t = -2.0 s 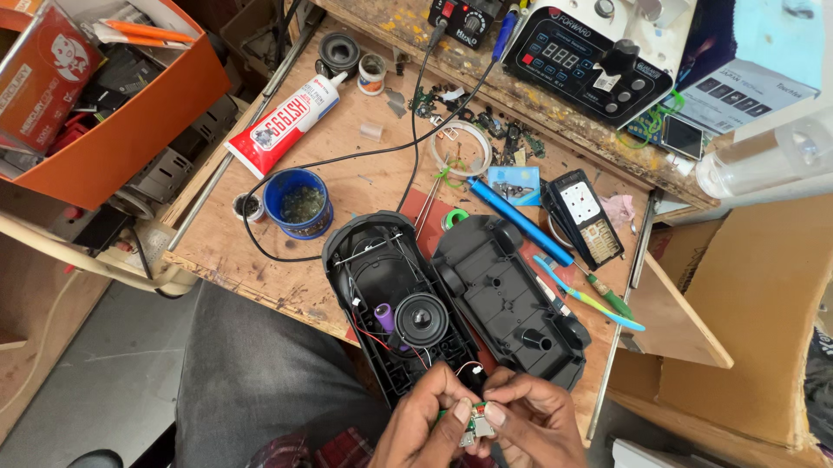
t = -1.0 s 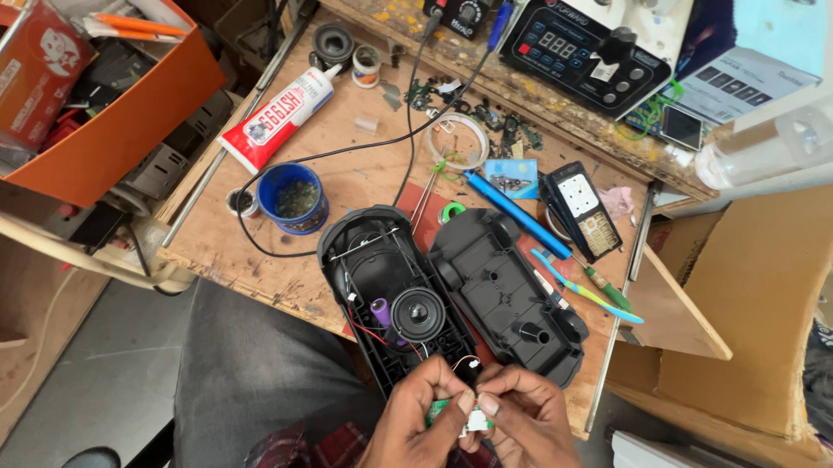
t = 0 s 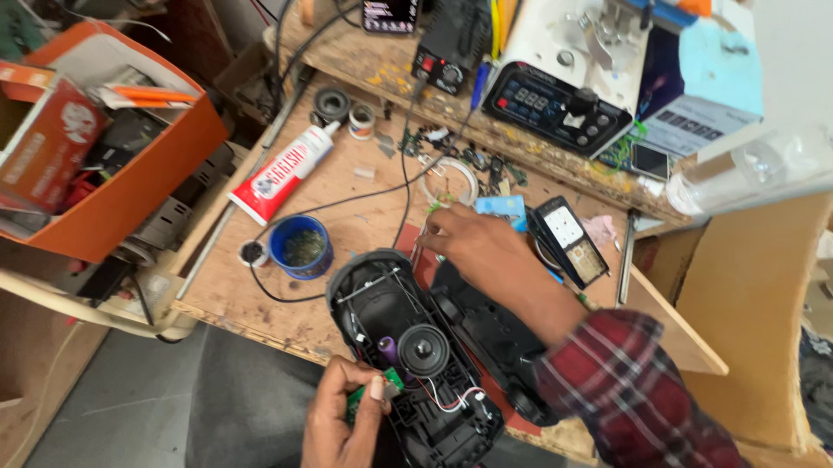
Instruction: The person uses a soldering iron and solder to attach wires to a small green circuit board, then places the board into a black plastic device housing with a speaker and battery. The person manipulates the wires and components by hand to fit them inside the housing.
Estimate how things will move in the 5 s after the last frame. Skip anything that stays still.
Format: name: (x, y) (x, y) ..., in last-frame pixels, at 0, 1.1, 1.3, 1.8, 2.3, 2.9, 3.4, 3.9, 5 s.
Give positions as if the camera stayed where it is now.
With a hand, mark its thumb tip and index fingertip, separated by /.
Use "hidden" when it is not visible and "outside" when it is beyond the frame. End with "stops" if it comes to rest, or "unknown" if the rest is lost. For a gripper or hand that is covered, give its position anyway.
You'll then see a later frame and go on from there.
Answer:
metal tweezers: (423, 234) (539, 272) (518, 334) (468, 406) (440, 418) (437, 421) (435, 420) (436, 421) (426, 424)
thin clear tape ring: (448, 183) (526, 254) stops
right hand: (445, 253)/(429, 243) (539, 279)/(535, 259) (521, 342)/(511, 326) (431, 393)/(435, 376) (416, 396)/(420, 385) (409, 395)/(416, 387) (409, 395)/(416, 386) (411, 394)/(418, 388) (405, 394)/(411, 390)

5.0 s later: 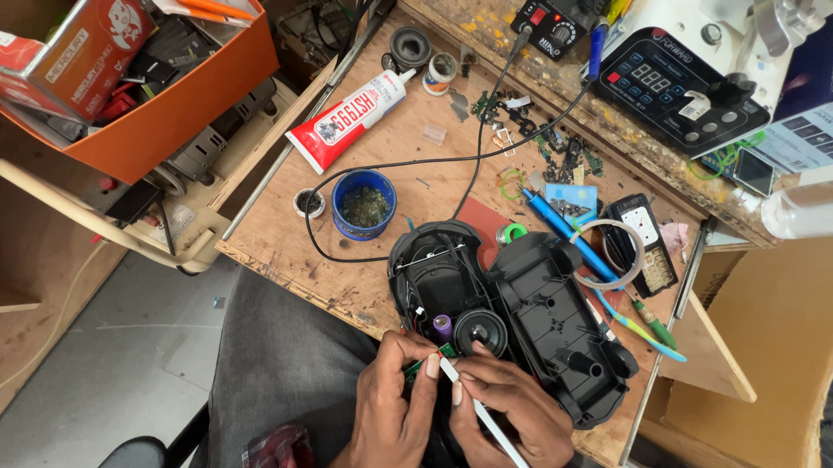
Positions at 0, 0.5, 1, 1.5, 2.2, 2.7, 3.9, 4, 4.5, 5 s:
small green circuit board: (431, 359) (431, 356) (432, 359) (433, 360) (433, 359) (434, 359) (431, 356) (430, 356) (430, 367) (433, 390)
metal tweezers: (483, 415) (488, 415) (489, 416) (481, 416) (479, 416) (478, 417) (480, 416) (480, 416) (565, 405) (525, 409)
left hand: (434, 358)/(428, 356) (432, 354)/(425, 354) (433, 355)/(430, 356) (433, 357)/(430, 357) (434, 358)/(430, 357) (434, 359)/(431, 358) (430, 355)/(426, 357) (429, 354)/(425, 356) (432, 360)/(430, 358) (443, 381)/(440, 378)
right hand: (453, 375)/(464, 374) (454, 378)/(465, 371) (456, 382)/(466, 376) (449, 380)/(463, 372) (449, 388)/(461, 370) (452, 397)/(461, 369) (449, 374)/(463, 375) (447, 377)/(460, 378) (517, 375)/(509, 350) (468, 391)/(463, 373)

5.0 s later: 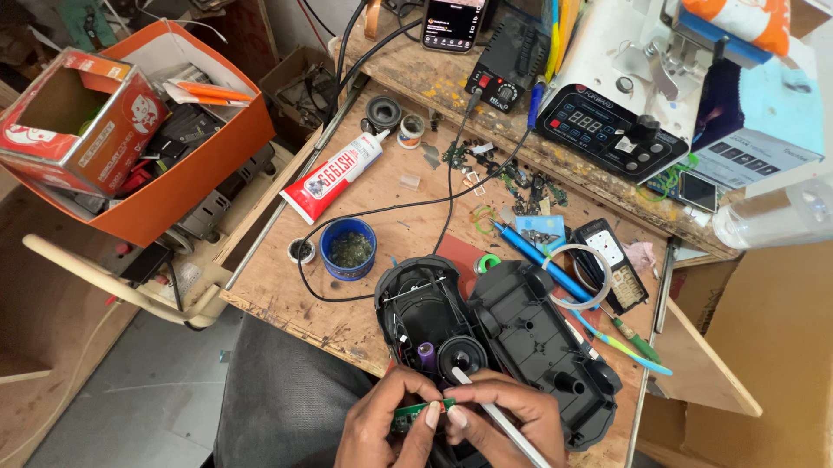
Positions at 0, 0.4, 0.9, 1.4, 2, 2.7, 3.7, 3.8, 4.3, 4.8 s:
small green circuit board: (423, 413) (447, 398) (447, 407) (439, 400) (394, 381) (338, 313) (351, 328) (352, 330) (333, 322) (214, 364)
metal tweezers: (501, 419) (535, 417) (543, 419) (531, 424) (531, 406) (457, 254) (377, 239) stops
blue soldering iron: (535, 104) (535, 104) (535, 104) (535, 104) (535, 104) (535, 104) (548, 106) (549, 109) (555, 167) (490, 135)
left hand: (431, 404)/(429, 401) (462, 461)/(444, 390) (446, 433)/(440, 387) (434, 414)/(431, 375) (385, 375)/(395, 368) (325, 313)/(343, 304) (338, 331)/(352, 321) (340, 332)/(353, 320) (318, 327)/(335, 313) (186, 379)/(204, 348)
right hand: (457, 413)/(452, 396) (472, 399)/(461, 385) (473, 396)/(458, 386) (469, 399)/(457, 390) (479, 372)/(467, 347) (496, 291)/(517, 282) (538, 105)/(544, 93) (546, 114)/(552, 108) (564, 194)/(579, 148) (471, 102)/(469, 96)

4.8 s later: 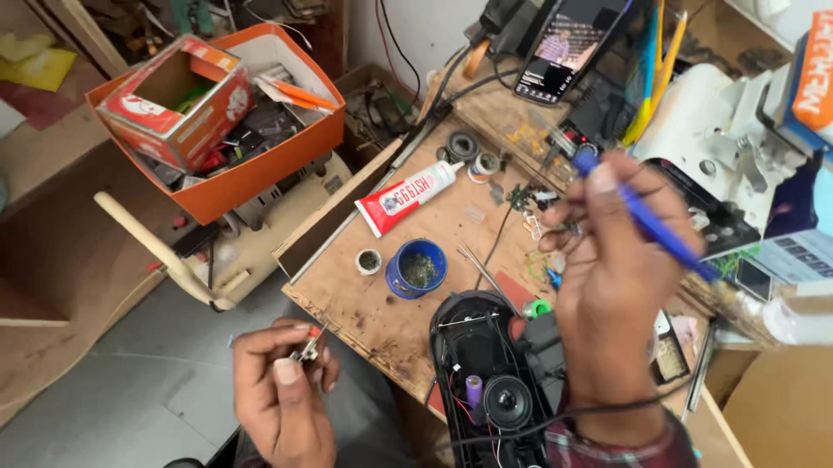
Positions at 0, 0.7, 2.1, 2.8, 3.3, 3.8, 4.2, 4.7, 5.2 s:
small green circuit board: (306, 348) (408, 336) (415, 334) (414, 335) (414, 335) (414, 334) (413, 335) (436, 360) (451, 365)
blue soldering iron: (625, 198) (521, 397) (501, 399) (501, 400) (501, 401) (499, 400) (501, 400) (576, 390) (585, 394)
left hand: (285, 357)/(296, 330) (390, 329)/(406, 333) (397, 327)/(414, 333) (397, 329)/(413, 333) (395, 328)/(414, 332) (395, 327)/(414, 333) (396, 331)/(414, 335) (447, 373)/(432, 336) (460, 384)/(447, 344)
right hand: (618, 166)/(610, 158) (499, 384)/(505, 374) (473, 379)/(481, 371) (475, 379)/(483, 371) (475, 380)/(482, 373) (475, 379)/(482, 372) (477, 384)/(484, 376) (565, 387)/(558, 374) (577, 391)/(572, 375)

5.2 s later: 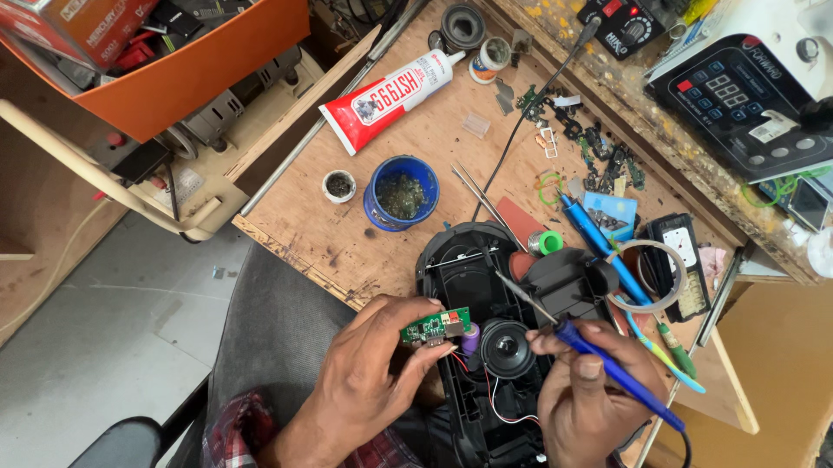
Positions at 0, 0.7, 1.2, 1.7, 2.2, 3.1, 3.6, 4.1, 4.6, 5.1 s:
small green circuit board: (436, 328) (470, 366) (470, 359) (433, 333) (428, 329) (430, 328) (431, 329) (429, 324) (431, 324) (435, 333)
blue soldering iron: (597, 356) (571, 363) (581, 367) (552, 390) (547, 390) (544, 391) (549, 390) (553, 388) (544, 384) (609, 381)
left hand: (448, 348)/(432, 304) (475, 391)/(466, 339) (465, 383)/(465, 345) (421, 330)/(437, 311) (415, 323)/(435, 308) (419, 323)/(435, 309) (422, 328)/(436, 309) (420, 325)/(431, 305) (421, 326)/(431, 306) (444, 352)/(409, 305)
right hand: (591, 356)/(583, 334) (500, 385)/(551, 334) (532, 390)/(559, 335) (542, 392)/(551, 379) (531, 381)/(532, 373) (528, 380)/(529, 372) (534, 377)/(535, 368) (540, 378)/(540, 372) (532, 375)/(534, 365) (608, 382)/(601, 369)

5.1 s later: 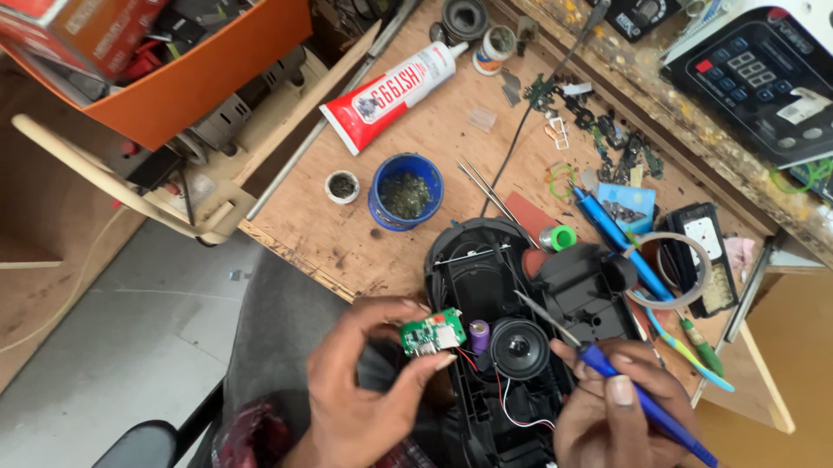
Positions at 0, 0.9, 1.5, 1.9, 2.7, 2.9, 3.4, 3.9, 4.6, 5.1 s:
small green circuit board: (433, 333) (474, 388) (470, 389) (476, 377) (377, 303) (376, 302) (443, 325) (458, 330) (456, 315) (455, 314)
metal tweezers: (493, 199) (493, 199) (493, 199) (493, 199) (503, 192) (499, 194) (655, 298) (602, 385) (532, 400) (525, 403)
blue soldering iron: (621, 381) (573, 371) (564, 369) (574, 378) (577, 197) (565, 192) (694, 260) (637, 332) (583, 342) (576, 344)
left hand: (444, 352)/(406, 305) (483, 408)/(468, 360) (476, 384)/(474, 393) (484, 414)/(485, 363) (390, 315)/(373, 283) (391, 318)/(378, 283) (457, 332)/(454, 316) (465, 326)/(471, 315) (454, 320)/(446, 312) (448, 326)/(444, 312)
right hand: (619, 382)/(612, 369) (507, 412)/(559, 376) (503, 415)/(547, 372) (503, 404)/(549, 378) (540, 240)/(544, 215) (539, 234)/(529, 202) (607, 291)/(614, 280) (536, 337)/(557, 333) (492, 343)/(495, 348) (483, 344)/(485, 347)

